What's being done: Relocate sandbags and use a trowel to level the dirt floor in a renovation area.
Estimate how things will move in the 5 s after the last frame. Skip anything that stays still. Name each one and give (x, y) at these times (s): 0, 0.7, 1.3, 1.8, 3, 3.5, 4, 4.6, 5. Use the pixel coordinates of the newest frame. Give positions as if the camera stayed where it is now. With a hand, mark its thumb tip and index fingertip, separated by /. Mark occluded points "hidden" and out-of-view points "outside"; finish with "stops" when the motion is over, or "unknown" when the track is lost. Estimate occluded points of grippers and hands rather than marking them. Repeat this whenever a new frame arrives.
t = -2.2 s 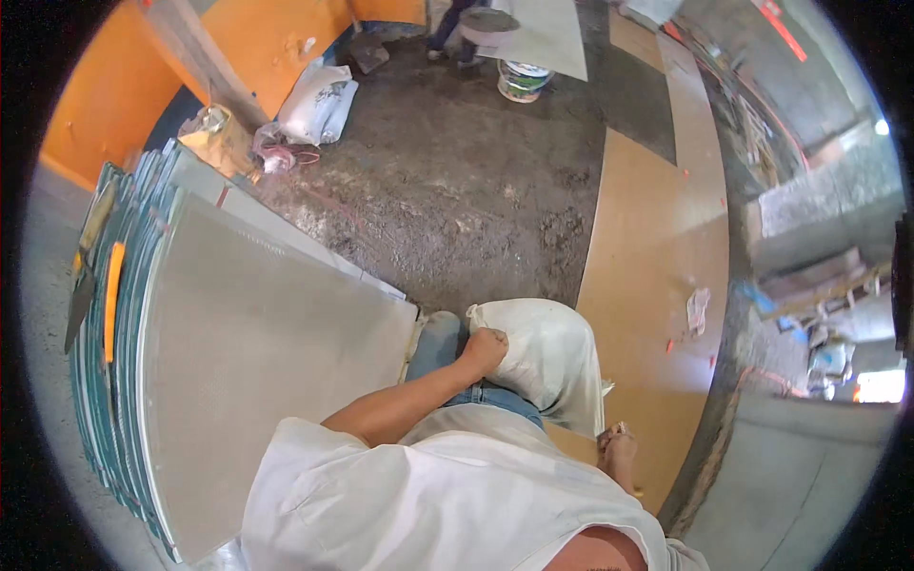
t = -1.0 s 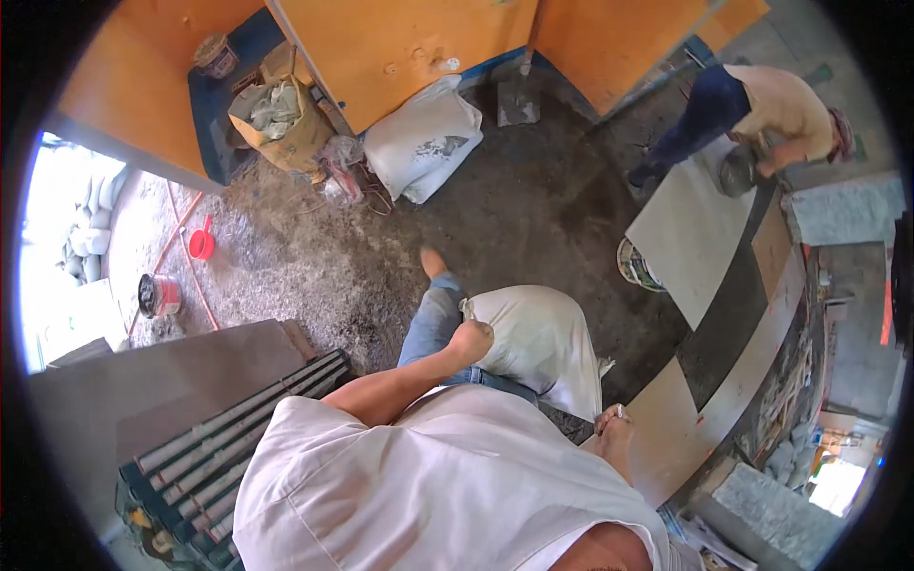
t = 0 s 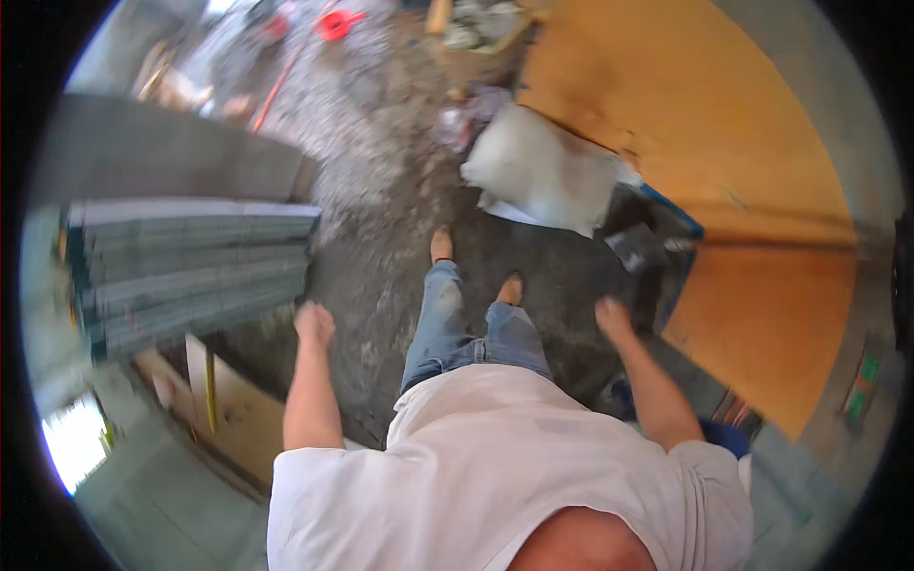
left hand: (314, 305)/(313, 308) (397, 444)/(395, 436) (306, 441)/(307, 436) (301, 449)/(302, 448) (175, 370)/(176, 369) (117, 325)/(119, 322) (119, 304)/(121, 304) (136, 259)/(139, 261) (140, 236)/(143, 239)
right hand: (598, 302)/(600, 308) (527, 217)/(527, 219) (490, 325)/(489, 321) (218, 332)/(223, 327) (126, 242)/(129, 241) (139, 252)/(139, 253) (110, 222)/(113, 220) (123, 238)/(123, 232) (132, 232)/(133, 229)

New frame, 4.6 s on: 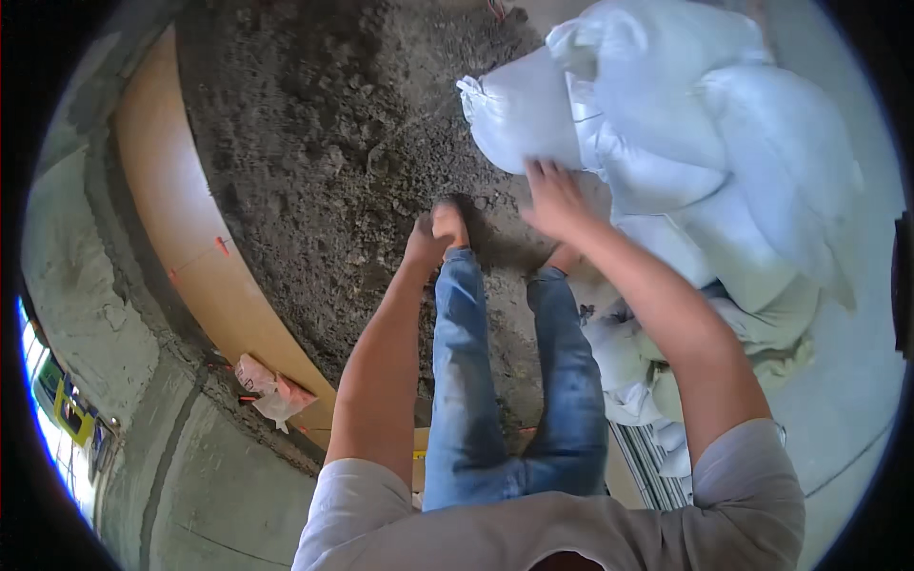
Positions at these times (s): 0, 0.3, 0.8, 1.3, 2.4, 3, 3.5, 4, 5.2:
white sandbag: (526, 114) (538, 117) (550, 123) (555, 143) (539, 180) (568, 224) (573, 257) (580, 254) (549, 293)
left hand: (457, 247)/(436, 226) (493, 147)/(465, 132) (461, 116)/(468, 111) (499, 152)/(504, 150) (499, 237)/(508, 241) (562, 301)/(563, 302) (504, 197)/(498, 194) (523, 205)/(524, 202) (496, 298)/(490, 291)
right hand: (544, 225)/(549, 180) (486, 104)/(489, 91) (463, 124)/(461, 125) (499, 155)/(499, 159) (511, 249)/(507, 251) (605, 330)/(606, 335) (612, 342)/(615, 346) (618, 339)/(621, 346) (612, 360)/(616, 367)

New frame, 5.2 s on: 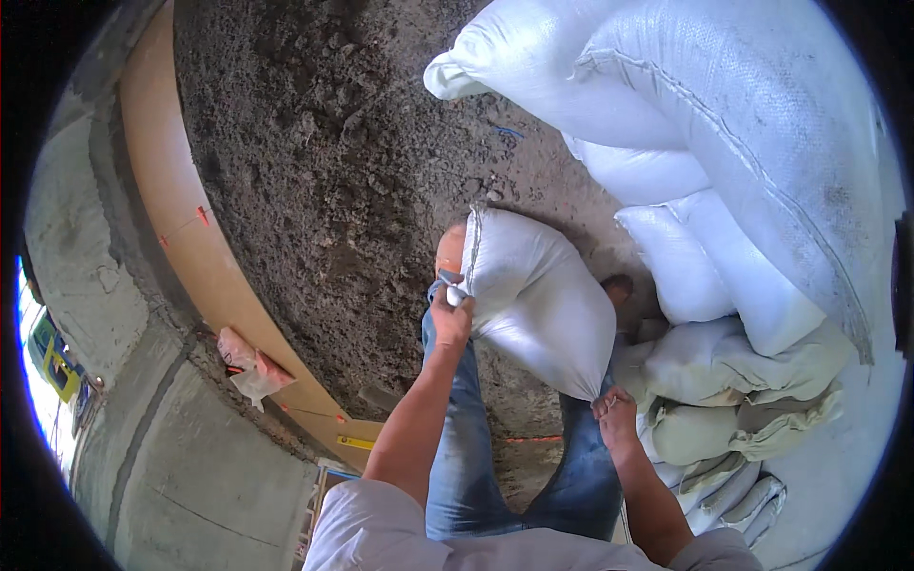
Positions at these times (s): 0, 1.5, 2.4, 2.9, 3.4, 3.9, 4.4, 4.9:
white sandbag: (540, 297) (612, 477) (502, 496) (505, 519) (513, 523) (521, 526) (542, 536) (561, 530)
left hand: (470, 296)/(463, 287) outside outside outside (540, 563)/(541, 558) (545, 558)/(545, 556) (562, 562)/(564, 558) (580, 553)/(582, 549)
right hand: (607, 391)/(610, 403) outside outside outside outside outside outside (542, 566)/(542, 568)

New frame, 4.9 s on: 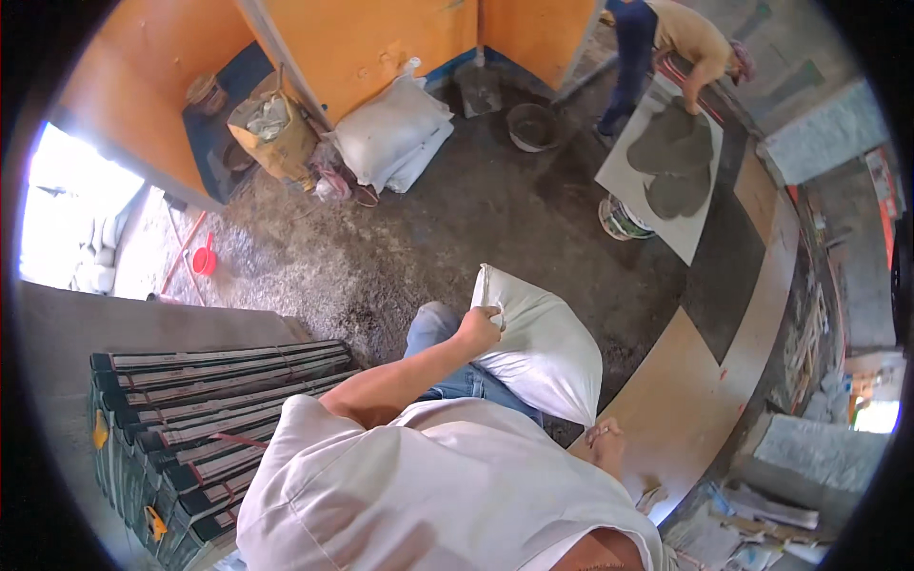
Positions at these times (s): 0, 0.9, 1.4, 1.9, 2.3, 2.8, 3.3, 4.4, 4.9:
white sandbag: (540, 343) (416, 116) (367, 130) (367, 130) (367, 130) (367, 130) hidden hidden hidden
left hand: (498, 332)/(500, 313) (347, 103)/(345, 99) (440, 236)/(432, 244) (547, 267)/(540, 275) (597, 272)/(595, 267) (576, 329)/(576, 316) (583, 407)/(581, 402) outside outside
right hand: (601, 421)/(599, 431) (480, 47)/(479, 48) (513, 100)/(514, 102) (484, 119)/(488, 119) (500, 177)/(503, 172) (409, 246)/(412, 242) (381, 432)/(383, 424) (268, 543)/(271, 541) outside

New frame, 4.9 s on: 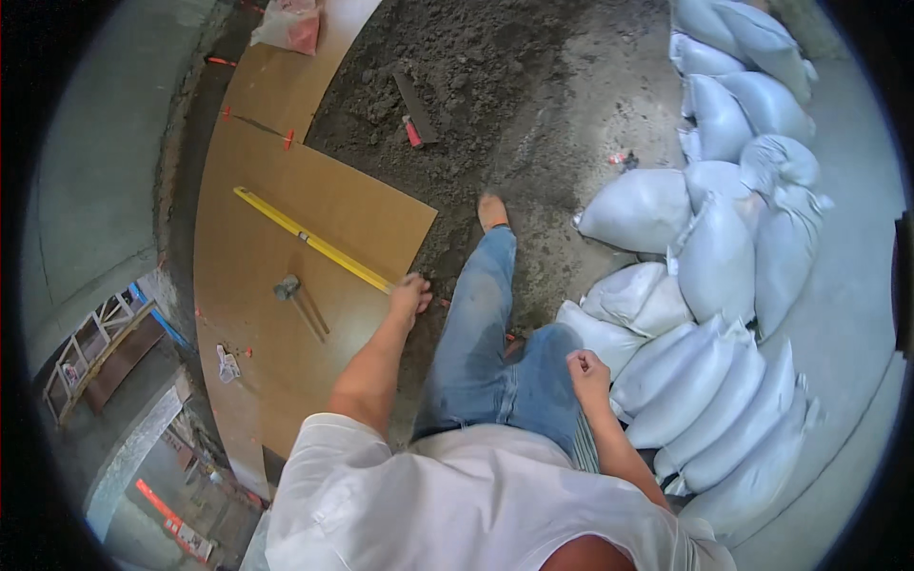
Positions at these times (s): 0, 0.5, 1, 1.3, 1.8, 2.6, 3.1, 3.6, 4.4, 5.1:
notched trowel with red handle: (414, 107) (428, 113) (423, 74) (598, 21) (697, 38) (620, 31) outside (650, 20) outside (676, 12)
left hand: (418, 283)/(420, 279) (424, 156)/(418, 158) (397, 113)/(399, 116) (559, 87)/(561, 92) (648, 125)/(641, 134) (665, 6)/(662, 14) outside/(669, 0) outside (674, 4)/(671, 8) outside
right hand: (572, 359)/(572, 359) (585, 288)/(590, 291) (591, 266)/(593, 269) (622, 177)/(610, 185) (686, 93)/(684, 95) (638, 22)/(637, 25) outside (646, 4)/(646, 6) outside outside

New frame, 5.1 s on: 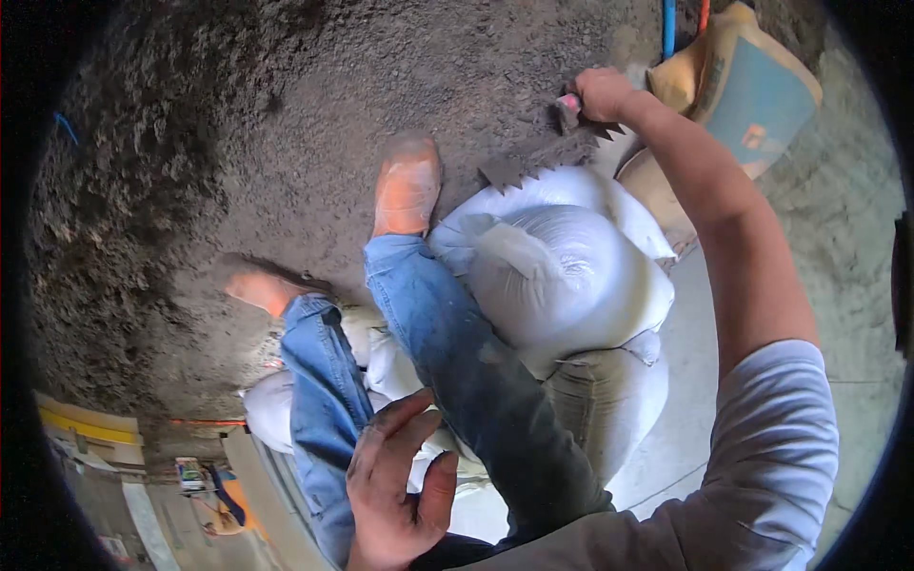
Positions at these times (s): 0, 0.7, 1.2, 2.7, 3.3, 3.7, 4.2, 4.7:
notched trowel with red handle: (543, 154) (549, 116) outside (231, 436) (193, 472) (117, 492) hidden hidden
left hand: (440, 459)/(429, 422) (483, 462)/(473, 427) (476, 415)/(464, 384) (530, 489)/(511, 448) outside/(372, 542) (217, 534)/(200, 505) (116, 476)/(111, 447) (94, 482)/(88, 457)
right hand: (582, 102)/(576, 96) (591, 54)/(581, 49) unknown

